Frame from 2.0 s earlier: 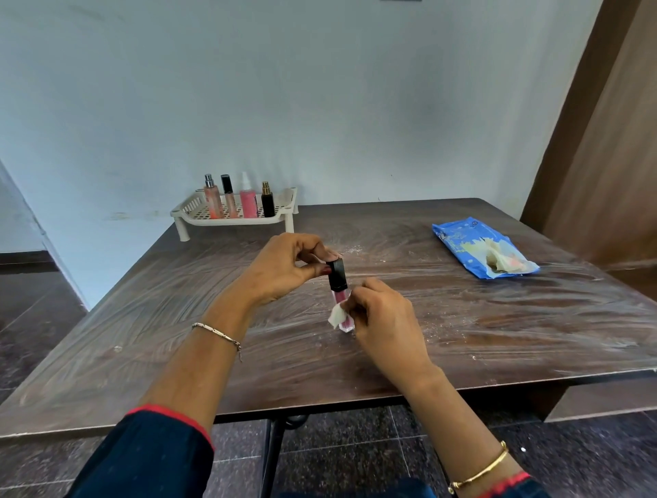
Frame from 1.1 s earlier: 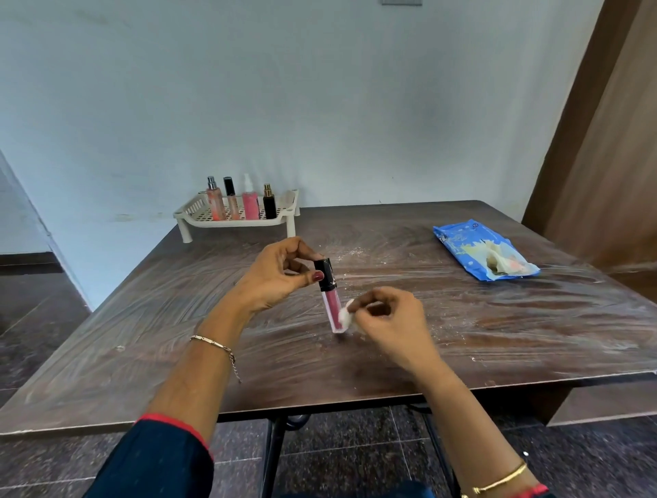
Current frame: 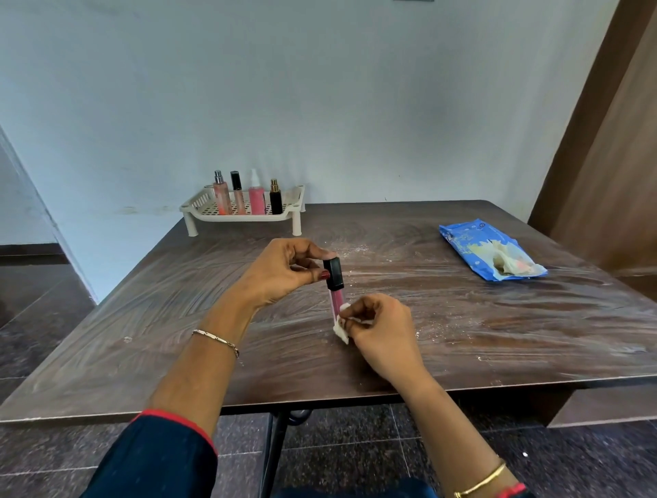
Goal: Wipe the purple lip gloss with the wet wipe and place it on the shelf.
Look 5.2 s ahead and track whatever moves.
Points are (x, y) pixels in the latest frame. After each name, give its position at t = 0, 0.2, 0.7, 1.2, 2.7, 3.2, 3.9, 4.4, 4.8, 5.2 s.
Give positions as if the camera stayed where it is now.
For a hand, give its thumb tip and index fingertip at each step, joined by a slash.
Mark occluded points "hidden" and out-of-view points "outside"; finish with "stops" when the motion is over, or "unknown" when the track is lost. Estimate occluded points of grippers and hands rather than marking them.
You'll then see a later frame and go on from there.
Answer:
purple lip gloss tube with black cap: (337, 294) (338, 296) (341, 296) (339, 300) (321, 258) (322, 258) (321, 286) (330, 289) (332, 286) (325, 294)
small crumpled white wet wipe: (341, 328) (342, 276) (337, 335) (335, 289) (334, 301) (338, 281) (325, 252) (336, 267) (323, 288) (322, 282)
left hand: (328, 275)/(336, 259) (331, 275)/(338, 259) (340, 274)/(344, 259) (339, 273)/(342, 260) (323, 272)/(314, 244) (328, 280)/(329, 266) (320, 299)/(335, 284) (333, 304)/(341, 294) (336, 307)/(331, 288) (327, 305)/(309, 273)
right hand: (343, 320)/(341, 317) (340, 285)/(340, 278) (342, 327)/(347, 328) (333, 280)/(343, 272) (331, 300)/(342, 287) (327, 284)/(333, 266) (318, 247)/(328, 241) (333, 265)/(335, 254) (331, 296)/(326, 286) (329, 303)/(323, 285)

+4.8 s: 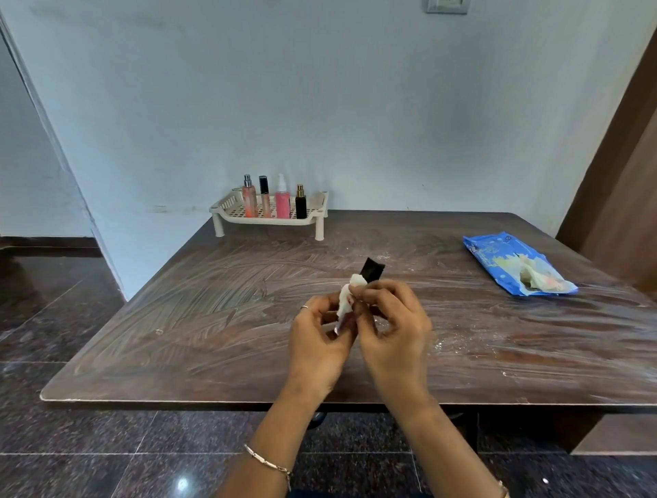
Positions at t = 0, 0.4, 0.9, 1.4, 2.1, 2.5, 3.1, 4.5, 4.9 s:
purple lip gloss tube with black cap: (357, 292) (351, 299) (345, 293) (347, 293) (354, 295) (333, 305) (323, 297) (231, 217) (217, 178)
small crumpled white wet wipe: (349, 294) (348, 288) (377, 261) (382, 263) (353, 258) (332, 308) (343, 286) (281, 245) (259, 230)
left hand: (360, 313)/(356, 294) (353, 310)/(338, 278) (348, 309)/(323, 286) (347, 314)/(337, 289) (353, 313)/(368, 302) (342, 306)/(357, 304) (318, 286)/(347, 284) (241, 216)/(236, 213) (228, 175)/(216, 177)
right hand: (357, 302)/(353, 292) (355, 308)/(349, 291) (386, 284)/(378, 266) (384, 267)/(376, 254) (367, 262)/(356, 248) (346, 318)/(337, 309) (361, 297)/(355, 279) (287, 241)/(285, 238) (261, 230)/(263, 223)

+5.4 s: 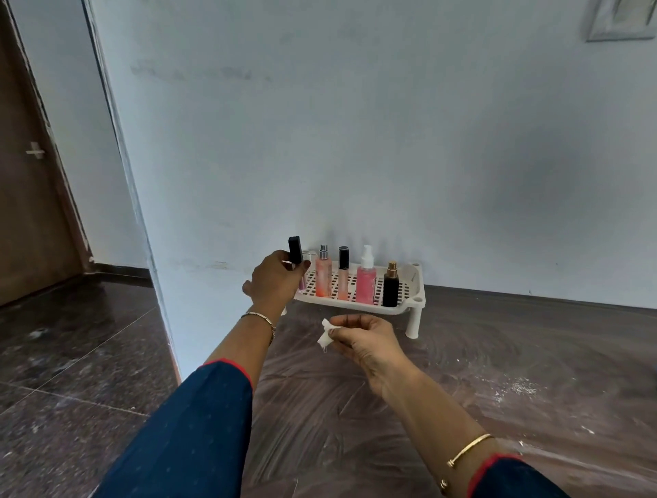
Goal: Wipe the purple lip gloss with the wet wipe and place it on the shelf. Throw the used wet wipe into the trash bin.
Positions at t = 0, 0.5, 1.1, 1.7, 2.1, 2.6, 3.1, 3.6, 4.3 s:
small crumpled white wet wipe: (327, 334) (323, 335) (332, 334) (383, 338) outside hidden hidden hidden hidden
left hand: (307, 259)/(294, 259) (304, 267)/(295, 272) (301, 273)/(282, 262) (368, 314)/(355, 297) (611, 437)/(598, 419) unknown
right hand: (328, 332)/(330, 323) (322, 336)/(325, 328) (330, 334)/(332, 325) (386, 340)/(395, 324) outside unknown

